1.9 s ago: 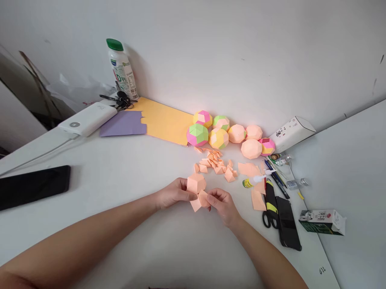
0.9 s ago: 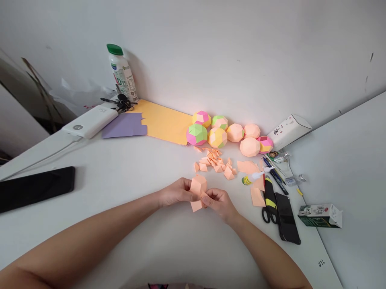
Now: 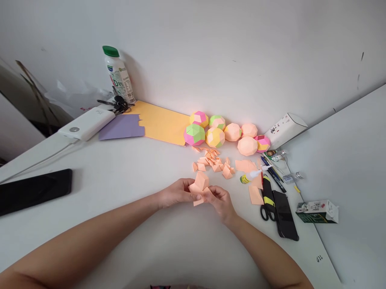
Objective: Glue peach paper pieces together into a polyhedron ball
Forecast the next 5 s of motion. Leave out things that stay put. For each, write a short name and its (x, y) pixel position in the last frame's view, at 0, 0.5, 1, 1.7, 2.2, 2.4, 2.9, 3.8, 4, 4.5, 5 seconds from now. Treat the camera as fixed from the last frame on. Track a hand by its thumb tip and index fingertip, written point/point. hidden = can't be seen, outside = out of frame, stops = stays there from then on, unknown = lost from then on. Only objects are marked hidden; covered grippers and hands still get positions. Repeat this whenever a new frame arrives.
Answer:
small white glue bottle: (250, 176) (250, 176) (250, 176) (226, 198) (214, 205) (215, 204) stops
left hand: (202, 198)/(204, 196) (204, 198)/(204, 196) (199, 190)/(201, 186) (197, 187)/(200, 186) (196, 195)/(200, 193) (195, 194)/(201, 191) (195, 195)/(201, 191) (196, 194)/(201, 191) (196, 194)/(200, 192) (196, 195)/(195, 194) (196, 195)/(199, 191)
right hand: (206, 193)/(205, 197) (205, 192)/(205, 200) (253, 181)/(251, 183) (222, 203)/(220, 189) (209, 212)/(206, 200) (210, 209)/(207, 199) (211, 207)/(210, 194) (210, 206)/(211, 192) (214, 205)/(211, 191) stops

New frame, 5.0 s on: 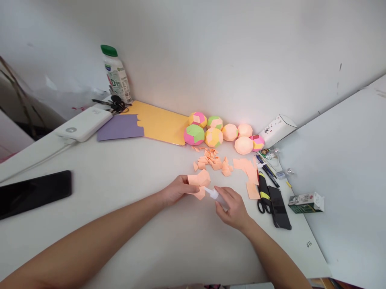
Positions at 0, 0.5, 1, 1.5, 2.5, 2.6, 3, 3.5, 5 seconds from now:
small white glue bottle: (219, 198) (219, 201) (219, 201) (221, 199) (232, 191) (234, 190) (218, 202) (220, 201) (246, 179)
left hand: (200, 191)/(203, 188) (200, 190)/(201, 188) (201, 192)/(202, 190) (200, 192)/(204, 190) (199, 192)/(201, 188) (198, 191)/(201, 188) (199, 195)/(197, 196) (199, 194)/(198, 194) (200, 189)/(200, 187)
right hand: (218, 202)/(213, 188) (219, 205)/(212, 192) (219, 205)/(212, 192) (220, 203)/(214, 189) (228, 193)/(229, 181) (229, 192)/(230, 181) (217, 205)/(212, 194) (219, 204)/(215, 192) (239, 178)/(253, 169)

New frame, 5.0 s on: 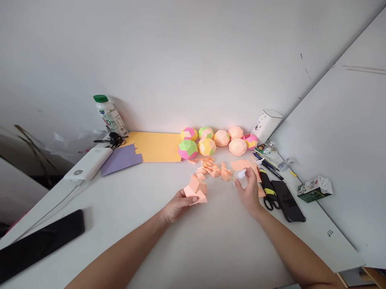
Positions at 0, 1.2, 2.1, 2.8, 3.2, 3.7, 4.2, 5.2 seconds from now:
partly assembled peach paper polyhedron: (196, 189) (207, 205) stops
left hand: (198, 199)/(199, 197) (207, 204)/(209, 207) (205, 205)/(210, 207) (205, 205)/(207, 208) (204, 205)/(206, 208) (205, 205)/(210, 206) stops
right hand: (237, 179)/(248, 167) (215, 211)/(217, 212) (215, 210)/(210, 210) (217, 209)/(210, 210) (217, 209)/(210, 209) (216, 211)/(210, 211) (216, 210)/(209, 210) (213, 209)/(215, 213)

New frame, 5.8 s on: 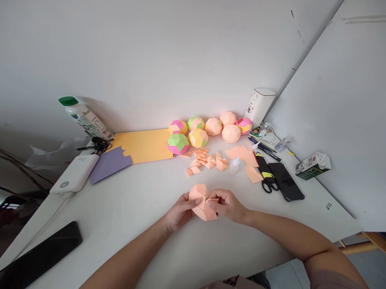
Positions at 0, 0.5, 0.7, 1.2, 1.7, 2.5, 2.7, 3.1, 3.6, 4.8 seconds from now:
partly assembled peach paper polyhedron: (203, 201) (201, 200) (202, 199) (201, 198) (201, 198) (200, 193) stops
left hand: (201, 200)/(207, 202) (199, 197)/(204, 200) (200, 198)/(205, 201) (202, 198)/(208, 197) (203, 198)/(209, 196) (202, 194)/(209, 187) stops
right hand: (208, 203)/(212, 206) (208, 198)/(206, 198) (207, 200)/(209, 201) (208, 199)/(212, 194) (208, 201)/(212, 193) (207, 204)/(207, 180) (203, 205)/(207, 180) (203, 205)/(206, 183) (205, 201)/(207, 182) (213, 187)/(206, 186)

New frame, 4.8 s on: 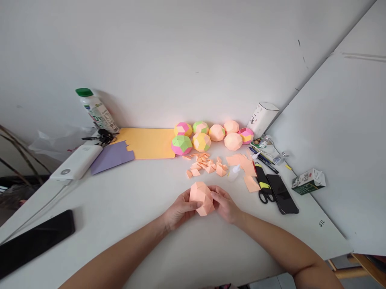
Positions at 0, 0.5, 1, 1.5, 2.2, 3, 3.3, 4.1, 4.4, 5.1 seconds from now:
partly assembled peach paper polyhedron: (201, 198) (206, 200) (206, 211) (203, 210) (201, 210) (197, 209) (196, 209) (195, 206) stops
small white glue bottle: (235, 172) (235, 172) (235, 172) (235, 172) (235, 172) (219, 185) (218, 187) (214, 190) (213, 190) (213, 184)
left hand: (203, 203)/(209, 191) (191, 186)/(198, 182) (201, 204)/(199, 201) (201, 203)/(198, 205) (197, 198)/(197, 205) (194, 195)/(195, 200) (194, 195)/(196, 198) (193, 192)/(192, 197) stops
right hand: (212, 192)/(205, 190) (212, 192)/(208, 193) (208, 201)/(205, 197) (207, 195)/(204, 194) (211, 190)/(206, 193) (218, 190)/(212, 177) (219, 195)/(214, 185) (213, 191)/(208, 192) (213, 194)/(207, 190) (212, 190)/(209, 183)

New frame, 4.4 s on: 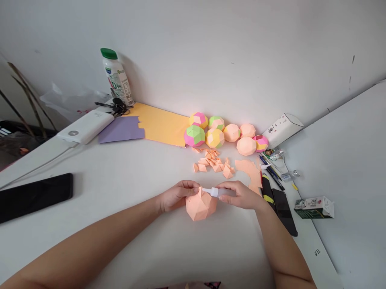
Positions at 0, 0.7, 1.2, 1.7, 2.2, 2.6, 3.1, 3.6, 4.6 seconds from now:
partly assembled peach paper polyhedron: (200, 205) (201, 204) (201, 205) (201, 208) (202, 209) (197, 213) stops
small white glue bottle: (221, 193) (221, 187) (234, 174) (239, 177) stops
left hand: (201, 190)/(200, 194) (199, 189)/(199, 193) (198, 190)/(196, 195) (200, 193)/(199, 195) (199, 196)/(199, 199) (200, 196)/(198, 199) (200, 194)/(199, 196) (200, 193)/(199, 195) (204, 197)/(200, 202)
right hand: (220, 197)/(213, 191) (219, 192)/(218, 184) (228, 178)/(235, 172) (230, 181)/(239, 166) (217, 197)/(213, 198) (208, 204)/(206, 200) (206, 200)/(207, 195) stops

